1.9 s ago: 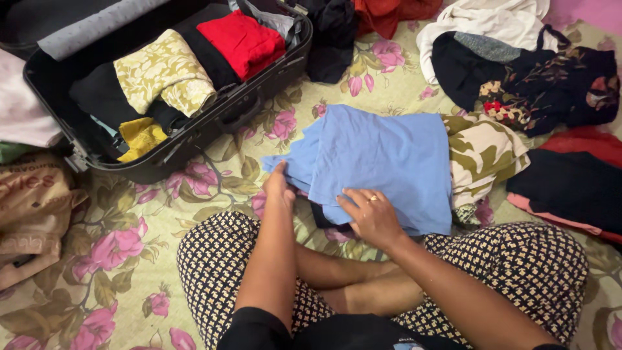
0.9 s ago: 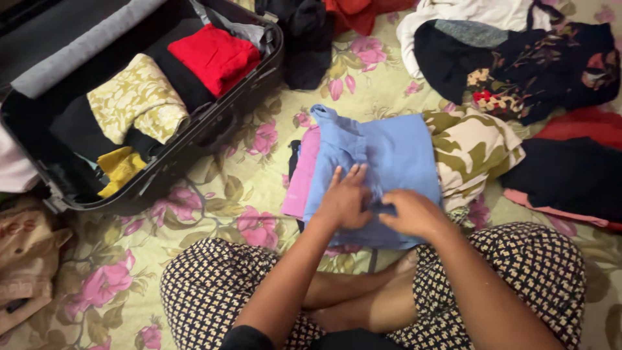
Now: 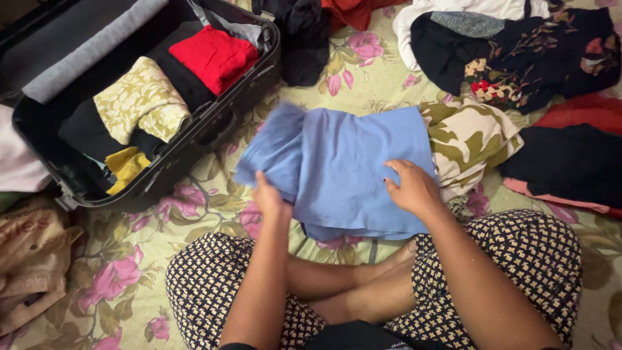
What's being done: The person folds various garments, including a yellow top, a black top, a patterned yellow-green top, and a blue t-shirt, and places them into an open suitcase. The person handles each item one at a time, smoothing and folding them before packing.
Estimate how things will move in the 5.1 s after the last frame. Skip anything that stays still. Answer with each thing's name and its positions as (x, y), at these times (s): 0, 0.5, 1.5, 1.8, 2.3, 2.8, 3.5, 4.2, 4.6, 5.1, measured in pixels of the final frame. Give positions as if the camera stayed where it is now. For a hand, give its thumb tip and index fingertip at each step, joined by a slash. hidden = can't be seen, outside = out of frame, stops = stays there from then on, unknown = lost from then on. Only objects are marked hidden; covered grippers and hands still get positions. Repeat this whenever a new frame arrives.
light blue t-shirt: (355, 170) (361, 169) (360, 171) (361, 170) (360, 166) (362, 164) (360, 128) (357, 127) stops
left hand: (260, 173)/(265, 169) (303, 179)/(290, 176) (309, 176)/(312, 170) (311, 204)/(305, 206) (313, 209)/(311, 215) (316, 201)/(308, 179) (304, 117)/(286, 103) (268, 178)/(269, 182) (285, 141)/(281, 146) (368, 199)/(371, 177)
right hand: (385, 182)/(386, 165) (346, 235)/(333, 191) (441, 164)/(443, 154) (435, 186)/(434, 169) (431, 197)/(440, 175) (435, 190)/(415, 179) (412, 134)/(422, 95) (366, 212)/(356, 188) (383, 204)/(380, 184) (410, 165)/(417, 155)

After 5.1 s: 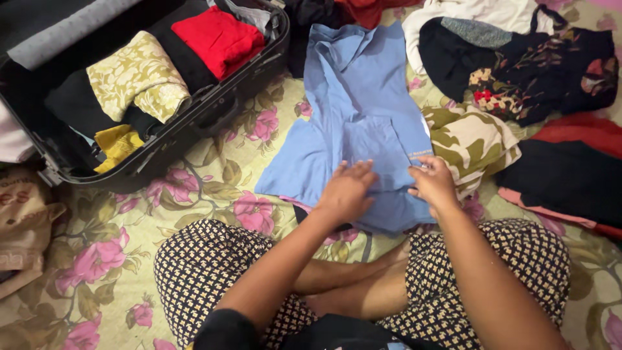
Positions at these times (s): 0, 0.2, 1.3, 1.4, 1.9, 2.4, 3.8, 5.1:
left hand: (368, 201)/(373, 179) (339, 195)/(348, 179) (344, 186)/(345, 168) (351, 190)/(343, 164) (356, 168)/(345, 142) (355, 142)/(344, 121) (265, 177)/(264, 174) (346, 210)/(345, 173)
right hand: (411, 170)/(418, 161) (401, 173)/(409, 161) (376, 182)/(378, 160) (372, 187)/(377, 162) (366, 180)/(371, 155) (361, 172)/(373, 145) (352, 207)/(353, 174) (383, 179)/(389, 164)

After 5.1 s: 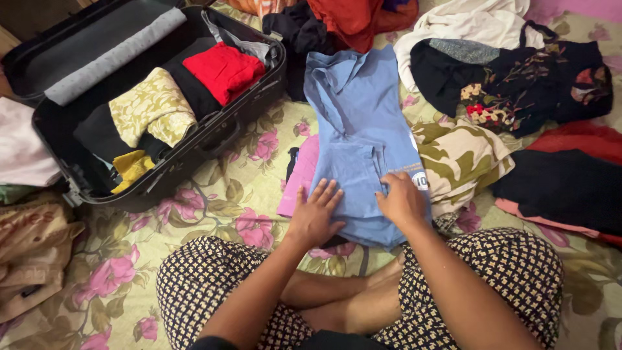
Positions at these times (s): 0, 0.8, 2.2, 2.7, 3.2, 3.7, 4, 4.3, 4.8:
light blue t-shirt: (362, 144) (362, 144) (359, 134) (355, 127) (343, 167) (340, 172) (348, 168) (346, 165) (355, 162)
left hand: (342, 227)/(339, 190) (339, 236)/(339, 197) (322, 218)/(336, 195) (321, 192)/(335, 178) (288, 235)/(293, 233) (337, 261)/(344, 253) (339, 213)/(347, 208) (338, 210)/(344, 206) (338, 185)/(347, 180)
right hand: (377, 195)/(383, 181) (377, 230)/(361, 198) (388, 207)/(379, 194) (396, 197)/(386, 179) (373, 251)/(350, 234) (363, 263)/(357, 253) (364, 195)/(359, 192) (354, 153)/(348, 149) (345, 116)/(340, 110)

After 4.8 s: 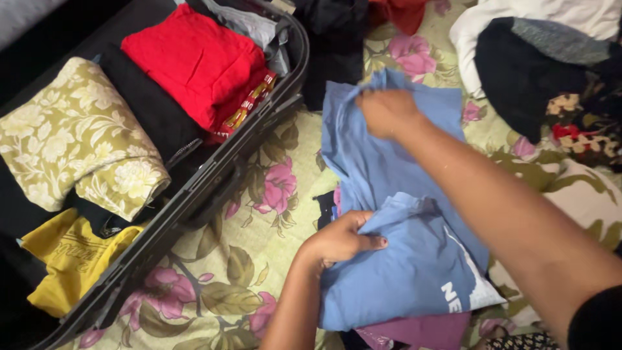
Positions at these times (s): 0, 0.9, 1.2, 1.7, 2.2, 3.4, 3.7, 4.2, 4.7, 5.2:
light blue t-shirt: (400, 199) (432, 244) (447, 233) (411, 131) (397, 143) (481, 141) (426, 241) (390, 227) (398, 231) (375, 234)
left hand: (386, 247)/(396, 236) outside/(440, 339) (424, 341)/(445, 287) (398, 70)/(416, 49) (379, 191)/(369, 160) (351, 143)/(376, 122) (274, 283)/(308, 252) (405, 264)/(396, 222) (423, 234)/(405, 209) (423, 175)/(408, 167)
right hand: (375, 119)/(364, 107) outside/(432, 314) (467, 321)/(442, 285) (500, 164)/(490, 137) (432, 214)/(437, 176) (520, 191)/(520, 175) outside (403, 245)/(403, 202) (475, 180)/(481, 157) (463, 197)/(456, 174)

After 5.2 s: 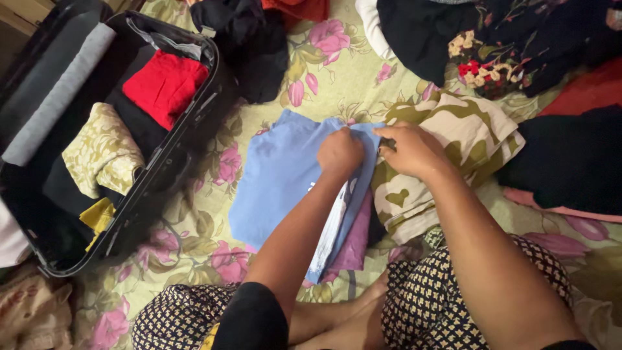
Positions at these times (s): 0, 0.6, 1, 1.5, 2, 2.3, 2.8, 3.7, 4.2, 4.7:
light blue t-shirt: (301, 190) (299, 183) (296, 186) (301, 190) (300, 193) (294, 196) (290, 191) (176, 183) (277, 205) (279, 203)
left hand: (359, 137)/(349, 132) (371, 144)/(372, 125) (299, 215)/(292, 183) (235, 201)/(238, 200) (240, 202)/(241, 207) (236, 202)/(237, 205) (236, 200)/(233, 187) (75, 198)/(56, 164) (244, 250)/(234, 235) (296, 234)/(279, 203)
right hand: (382, 150)/(377, 130) (390, 141)/(388, 121) (332, 182)/(333, 149) (324, 233)/(335, 221) (327, 260)/(335, 252) (324, 261)/(327, 260) (327, 247)/(342, 232) (336, 140)/(336, 97) (371, 242)/(372, 227) (310, 240)/(311, 203)

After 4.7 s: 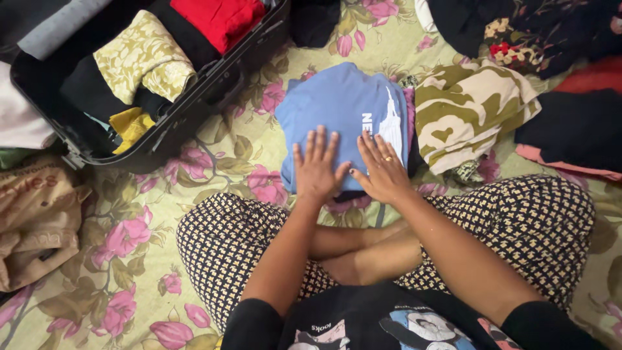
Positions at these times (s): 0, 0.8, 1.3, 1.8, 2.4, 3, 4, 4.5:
light blue t-shirt: (343, 126) (341, 120) (339, 120) (339, 130) (339, 134) (342, 120) (343, 102) (359, 126)
left hand: (347, 161)/(335, 132) (315, 130)/(289, 112) (317, 108)/(295, 91) (325, 96)/(310, 79) (320, 107)/(308, 95) (328, 162)/(313, 130) (304, 141)/(309, 126) (301, 183)/(317, 160)
right hand: (355, 171)/(362, 136) (363, 138)/(389, 107) (358, 121)/(379, 92) (341, 125)/(358, 94) (341, 118)/(356, 90) (370, 173)/(376, 137) (396, 132)/(380, 121) (445, 177)/(418, 160)

